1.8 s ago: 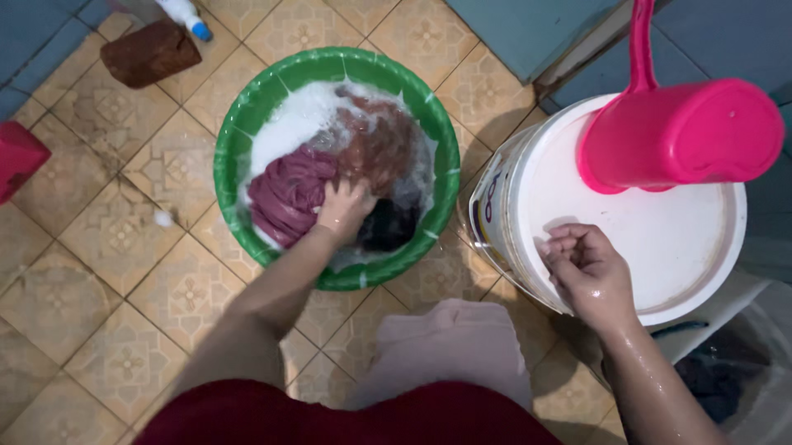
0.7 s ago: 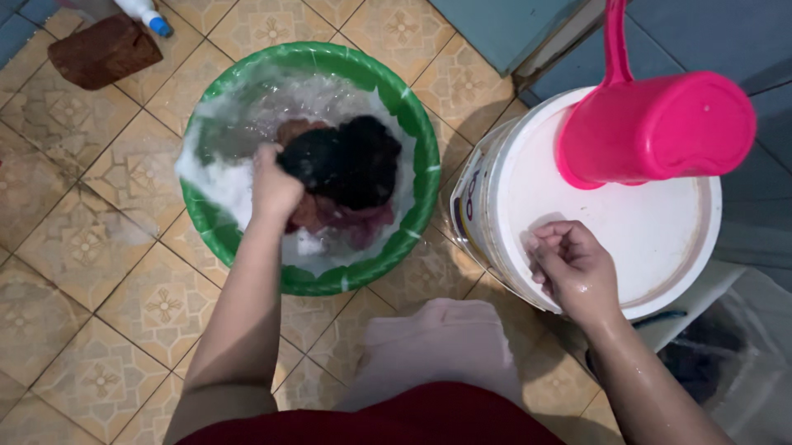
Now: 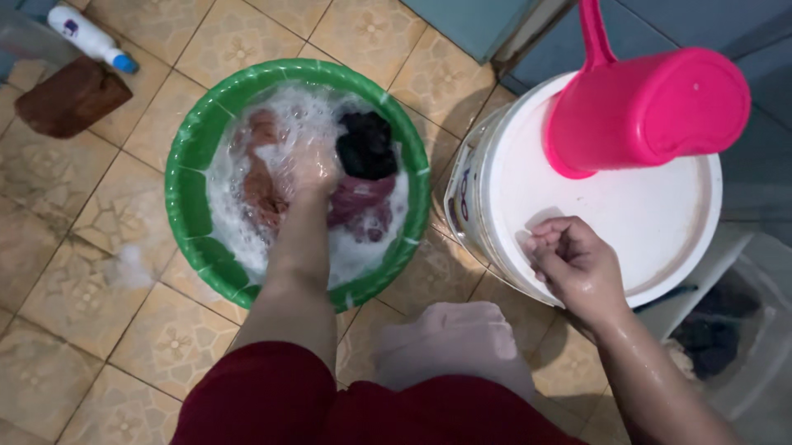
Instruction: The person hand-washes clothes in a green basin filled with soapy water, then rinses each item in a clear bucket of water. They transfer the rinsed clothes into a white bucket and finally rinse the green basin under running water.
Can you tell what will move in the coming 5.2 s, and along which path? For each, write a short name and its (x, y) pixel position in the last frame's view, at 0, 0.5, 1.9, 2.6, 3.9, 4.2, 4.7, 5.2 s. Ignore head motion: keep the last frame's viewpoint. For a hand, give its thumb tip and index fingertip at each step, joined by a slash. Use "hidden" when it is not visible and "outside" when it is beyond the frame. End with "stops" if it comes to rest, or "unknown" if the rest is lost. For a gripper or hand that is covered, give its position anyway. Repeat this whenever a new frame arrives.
black garment: (366, 145) (361, 148) (339, 176) stops
rust-brown garment with white patch: hidden hidden (652, 339) (642, 322) (661, 322) (693, 355) outside (723, 399)
left hand: (338, 156)/(331, 141) (378, 168)/(372, 173) (628, 398)/(621, 369) (645, 428)/(622, 364) (719, 314)/(710, 269) outside (678, 374)/(669, 331) outside
right hand: (537, 251)/(539, 237) (578, 266)/(579, 257) (699, 407)/(685, 385) (664, 332)/(657, 320) (743, 256)/(738, 247) (684, 347)/(691, 313) outside (767, 351)/(755, 324)

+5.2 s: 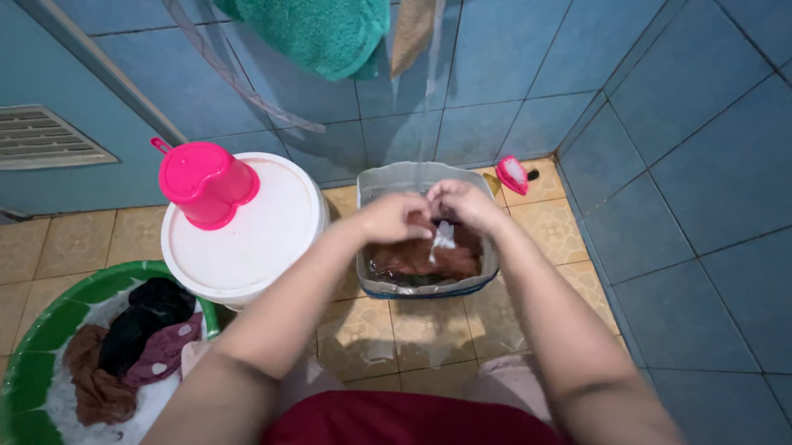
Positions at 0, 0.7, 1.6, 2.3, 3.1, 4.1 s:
rust-brown garment with white patch: (427, 253) (402, 248) (487, 244) (447, 252) (454, 254) (450, 274)
left hand: (430, 233)/(423, 219) (353, 239)/(322, 229) (394, 212)/(387, 208) (417, 253)/(404, 201) (413, 266)/(396, 205) (418, 276)/(399, 212)
right hand: (439, 212)/(426, 205) (513, 179)/(507, 181) (609, 152)/(582, 171) (432, 227)/(426, 214) (431, 245)/(427, 235) (429, 275)/(420, 267)

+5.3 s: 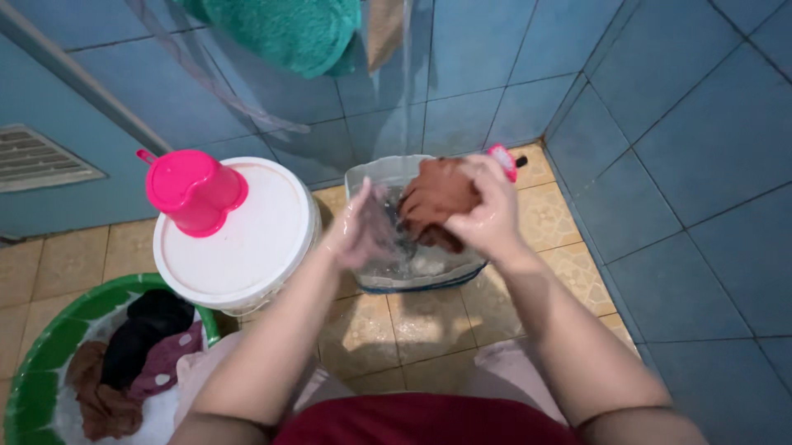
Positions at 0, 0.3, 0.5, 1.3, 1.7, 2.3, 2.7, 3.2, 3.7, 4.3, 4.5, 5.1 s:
rust-brown garment with white patch: (438, 200) (421, 219) (464, 209) (219, 247) (115, 345) (136, 368) stops
beige garment with strings: (428, 261) (428, 261) (428, 261) (428, 261) (428, 261) (428, 261) (448, 250) (429, 247) (431, 262) (460, 196) (464, 177) (432, 231)
left hand: (385, 189)/(413, 187) (417, 191)/(423, 179) (464, 224)/(458, 201) (193, 228)/(164, 219) (100, 329)/(56, 339) (269, 273)/(269, 238) (394, 300)/(387, 288) (387, 283)/(383, 285) (395, 291)/(381, 275) (449, 175)/(448, 164) (464, 174)/(466, 147) (414, 190)/(427, 180)
right hand: (430, 213)/(452, 173) (439, 243)/(450, 200) (498, 176)/(462, 173) (337, 267)/(333, 246) (291, 265)/(293, 247) (412, 230)/(423, 211) (452, 225)/(460, 226) (438, 214)/(427, 202) (428, 244)/(417, 233) (498, 151)/(502, 135) (482, 165)/(454, 163) (433, 196)/(462, 157)

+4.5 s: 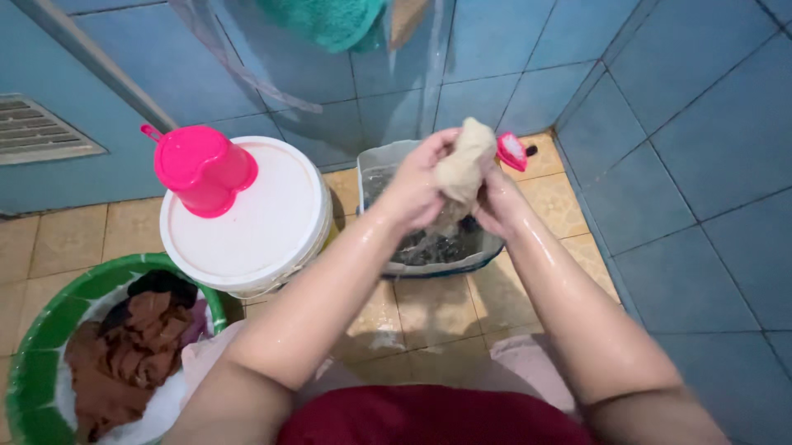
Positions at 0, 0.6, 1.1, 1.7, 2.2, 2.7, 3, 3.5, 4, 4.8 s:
beige garment with strings: (463, 167) (428, 221) (440, 210) (430, 236) (386, 210) (134, 357) (142, 408) stops
navy garment: (390, 210) (390, 210) (390, 210) (390, 210) (390, 210) (390, 210) (390, 210) (390, 210) (431, 249) (403, 210)
left hand: (463, 163)/(466, 136) (411, 179)/(424, 169) (397, 191)/(404, 156) (416, 201)/(429, 201) (353, 172)/(356, 168) (91, 325)/(31, 343) (174, 235)/(129, 219) (406, 282)/(410, 247) (398, 279)/(391, 259) (400, 280)/(399, 261)
right hand: (481, 155)/(452, 153) (430, 186)/(461, 146) (442, 177)/(457, 173) (386, 245)/(399, 233) (369, 224)/(363, 195) (293, 265)/(285, 252) (324, 246)/(316, 234) (465, 272)/(467, 245) (432, 246)/(427, 228) (443, 198)/(449, 184)

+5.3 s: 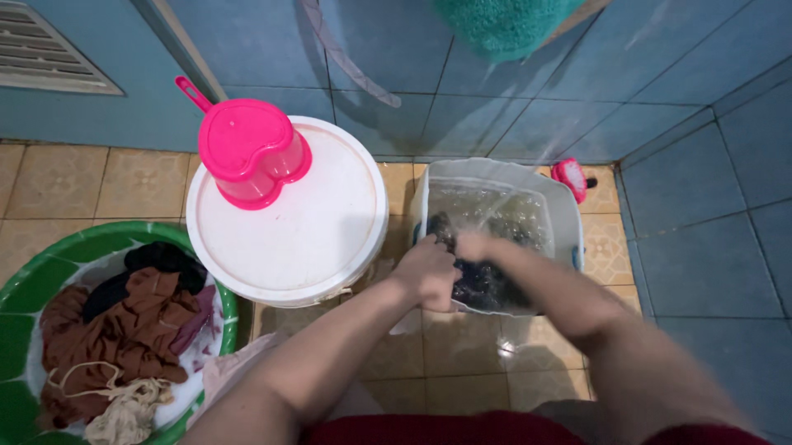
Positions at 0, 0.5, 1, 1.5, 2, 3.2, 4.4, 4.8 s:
navy garment: (476, 278) (715, 210) (593, 268) (530, 283) (701, 300) (736, 383) (257, 340) (94, 394)
left hand: (451, 310)/(442, 290) (518, 291)/(490, 249) (504, 221)/(513, 195) (482, 241)/(478, 233) (513, 140)/(536, 126) (521, 242)/(594, 257) (212, 281)/(170, 295) (172, 295)/(151, 288)
right hand: (457, 251)/(458, 242) (742, 92)/(776, 68) (649, 178)/(663, 165) (514, 288)/(502, 253) (542, 214)/(530, 199) (587, 283)/(599, 265) (445, 275)/(437, 262) (439, 289)/(434, 271)

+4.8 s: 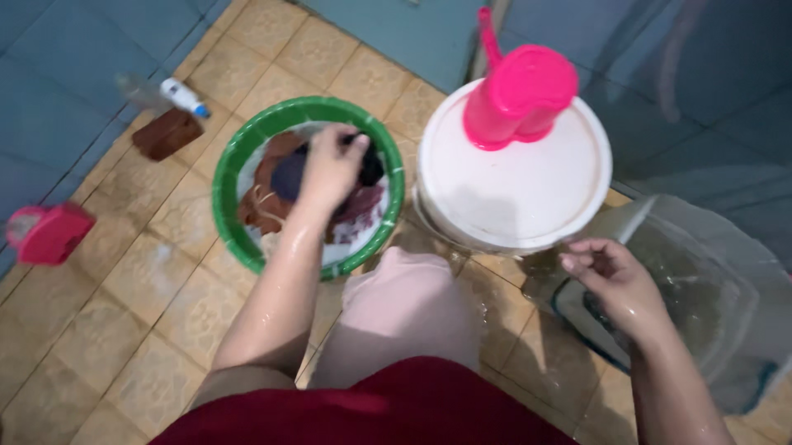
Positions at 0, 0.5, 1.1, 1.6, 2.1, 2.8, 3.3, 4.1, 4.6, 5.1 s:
navy garment: (297, 173) (309, 191) stops
dark green-black garment: (674, 303) (612, 312) (613, 295) outside (642, 304) (677, 299) (748, 303) (720, 291) outside outside
left hand: (363, 142)/(350, 131) (584, 327)/(600, 301) (564, 306)/(555, 303) (572, 320)/(559, 303) (562, 311)/(555, 304) (576, 307)/(568, 305) (572, 309)/(564, 308) (599, 332)/(594, 288) (763, 231)/(790, 221) (758, 353)/(776, 302)
right hand: (568, 264)/(570, 248) (608, 354)/(617, 347) (565, 310)/(562, 288) outside (661, 324)/(680, 312) (750, 337)/(728, 300) outside outside/(786, 275) outside outside

